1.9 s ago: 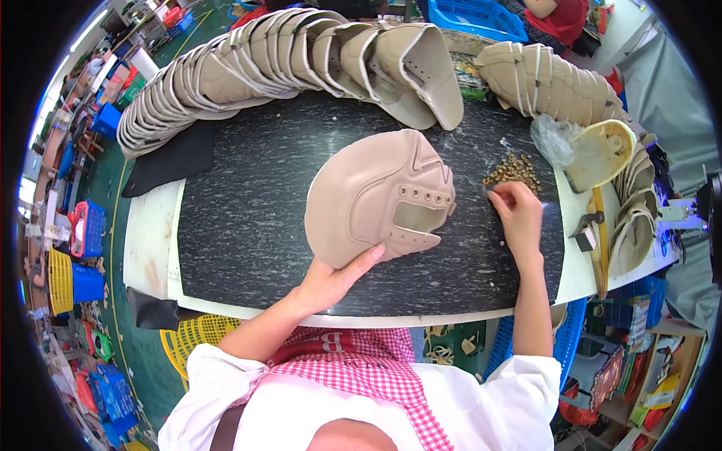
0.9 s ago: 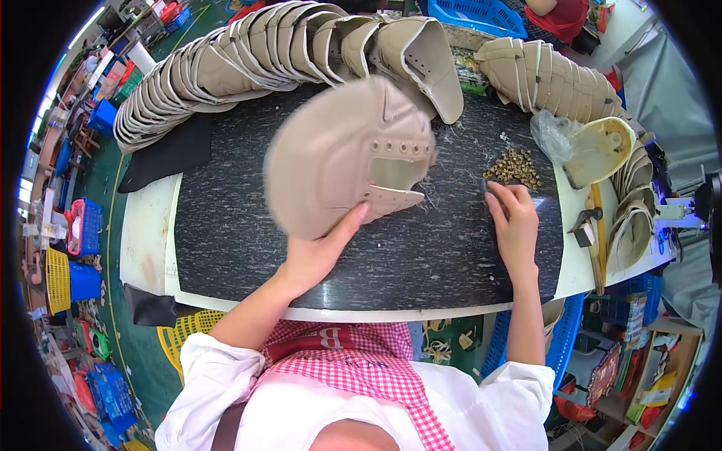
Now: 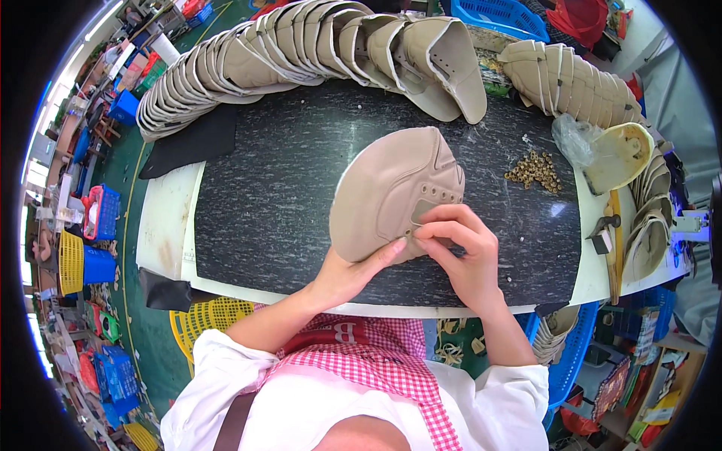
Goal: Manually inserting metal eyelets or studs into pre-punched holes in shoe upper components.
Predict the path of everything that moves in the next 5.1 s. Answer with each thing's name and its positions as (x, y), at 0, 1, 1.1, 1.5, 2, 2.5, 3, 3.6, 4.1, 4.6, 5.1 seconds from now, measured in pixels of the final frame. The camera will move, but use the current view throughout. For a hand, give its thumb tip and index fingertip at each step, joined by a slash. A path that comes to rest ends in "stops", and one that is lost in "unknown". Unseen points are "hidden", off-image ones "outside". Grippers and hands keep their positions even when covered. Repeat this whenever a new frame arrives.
beige shoe upper: (395, 194) (402, 189) (405, 189) (422, 195) (405, 180) (402, 180) (422, 190) (413, 174) (554, 169) (446, 72) (446, 72)
left hand: (399, 245)/(396, 215) (409, 246)/(407, 221) (409, 245)/(405, 219) (422, 262)/(422, 228) (411, 243)/(411, 226) (412, 241)/(416, 218) (433, 270)/(439, 235) (425, 240)/(428, 217) (487, 176)/(510, 147) (440, 130)/(473, 113) (221, 412)/(216, 410)
right hand: (431, 241)/(428, 231) (458, 240)/(461, 228) (442, 239)/(443, 230) (451, 245)/(457, 236) (527, 201)/(531, 200) (470, 239)/(474, 230) (459, 247)/(465, 235) (476, 235)/(478, 224) (535, 191)/(544, 171) unknown

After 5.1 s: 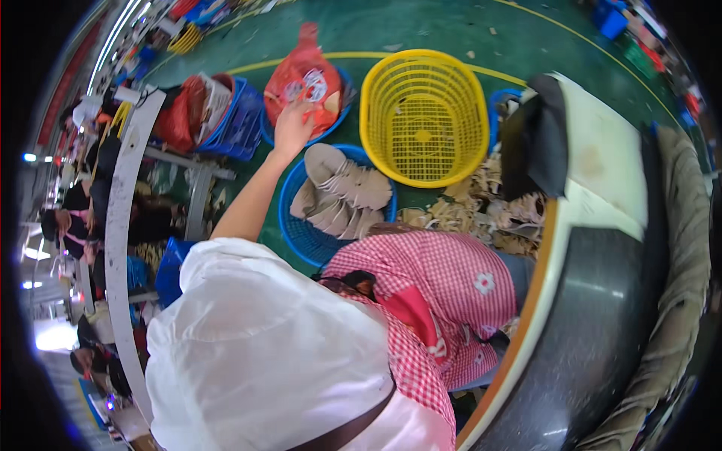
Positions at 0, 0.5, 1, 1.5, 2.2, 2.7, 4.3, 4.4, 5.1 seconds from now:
stack of beige shoe uppers: (347, 178) (347, 178) (347, 184) (356, 204) (329, 173) (615, 219) (635, 344) stops
beige shoe upper: hidden hidden hidden hidden hidden hidden (553, 369) (555, 368) (528, 402)
left hand: (314, 119)/(318, 111) (321, 214)/(317, 200) (360, 203)/(345, 197) (359, 236)/(361, 216) (338, 213)/(342, 188) (501, 227)/(557, 182) (508, 377)/(530, 389) (508, 380)/(531, 393) (547, 391)/(562, 374)
right hand: (568, 376)/(580, 377) (549, 299)/(596, 277) (564, 334)/(607, 300) (568, 327)/(602, 288) (369, 245)/(378, 200) (607, 359)/(649, 354) outside outside outside

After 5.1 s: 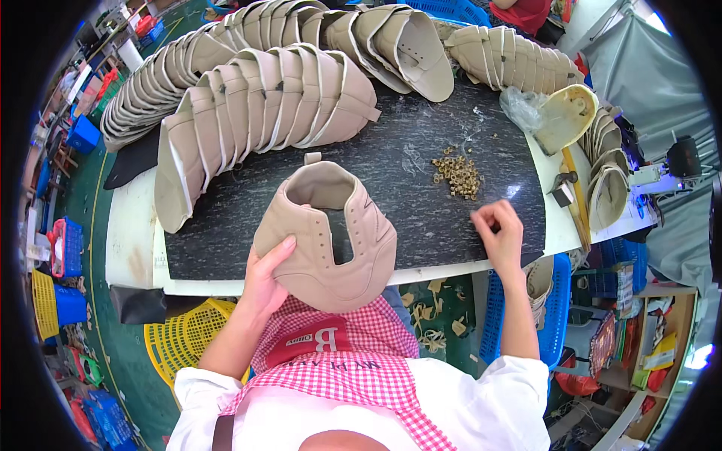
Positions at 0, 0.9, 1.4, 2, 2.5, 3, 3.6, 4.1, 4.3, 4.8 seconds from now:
beige shoe upper: (327, 239) (345, 234) (357, 232) (374, 229) (373, 230) (368, 224) (366, 228) (357, 230) (364, 222) (365, 221)
left hand: (291, 241)/(292, 208) (339, 244)/(341, 206) (355, 269)/(360, 219) (353, 245)/(351, 214) (371, 253)/(367, 219) (355, 242)/(343, 207) (364, 247)/(360, 218) (367, 271)/(356, 224) (360, 257)/(354, 222) (363, 247)/(358, 217)
right hand: (477, 217)/(482, 219) (373, 229)/(376, 215) (376, 240)/(389, 245) (466, 202)/(473, 199) (398, 239)/(400, 228) (496, 140)/(504, 140) (381, 246)/(391, 234) (379, 256)/(398, 223) (417, 228)/(443, 212) (412, 241)/(416, 232)

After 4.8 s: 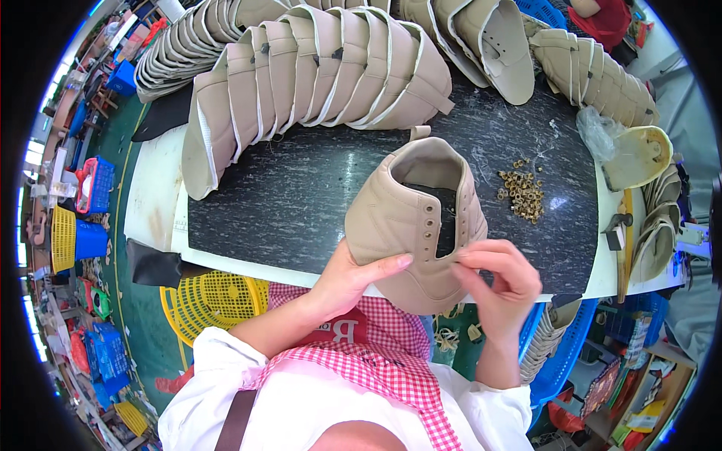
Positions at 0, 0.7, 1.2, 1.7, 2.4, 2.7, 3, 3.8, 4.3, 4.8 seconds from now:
beige shoe upper: (415, 228) (409, 223) (408, 225) (412, 233) (415, 233) (409, 231) (398, 242) (403, 186) (353, 191) (371, 189)
left hand: (408, 260)/(408, 219) (395, 264)/(394, 225) (393, 266)/(394, 227) (403, 264)/(408, 232) (407, 267)/(416, 238) (407, 279)/(413, 241) (385, 312)/(402, 259) (395, 255)/(399, 218) (380, 262)/(380, 230) (385, 257)/(381, 221)
right hand: (462, 264)/(469, 256) (511, 214)/(523, 210) (519, 213)/(523, 209) (438, 275)/(447, 264) (432, 277)/(433, 267) (427, 290)/(430, 281) (425, 284)/(448, 271) (420, 252)/(426, 239) (510, 186)/(519, 172) (416, 248)/(418, 235)

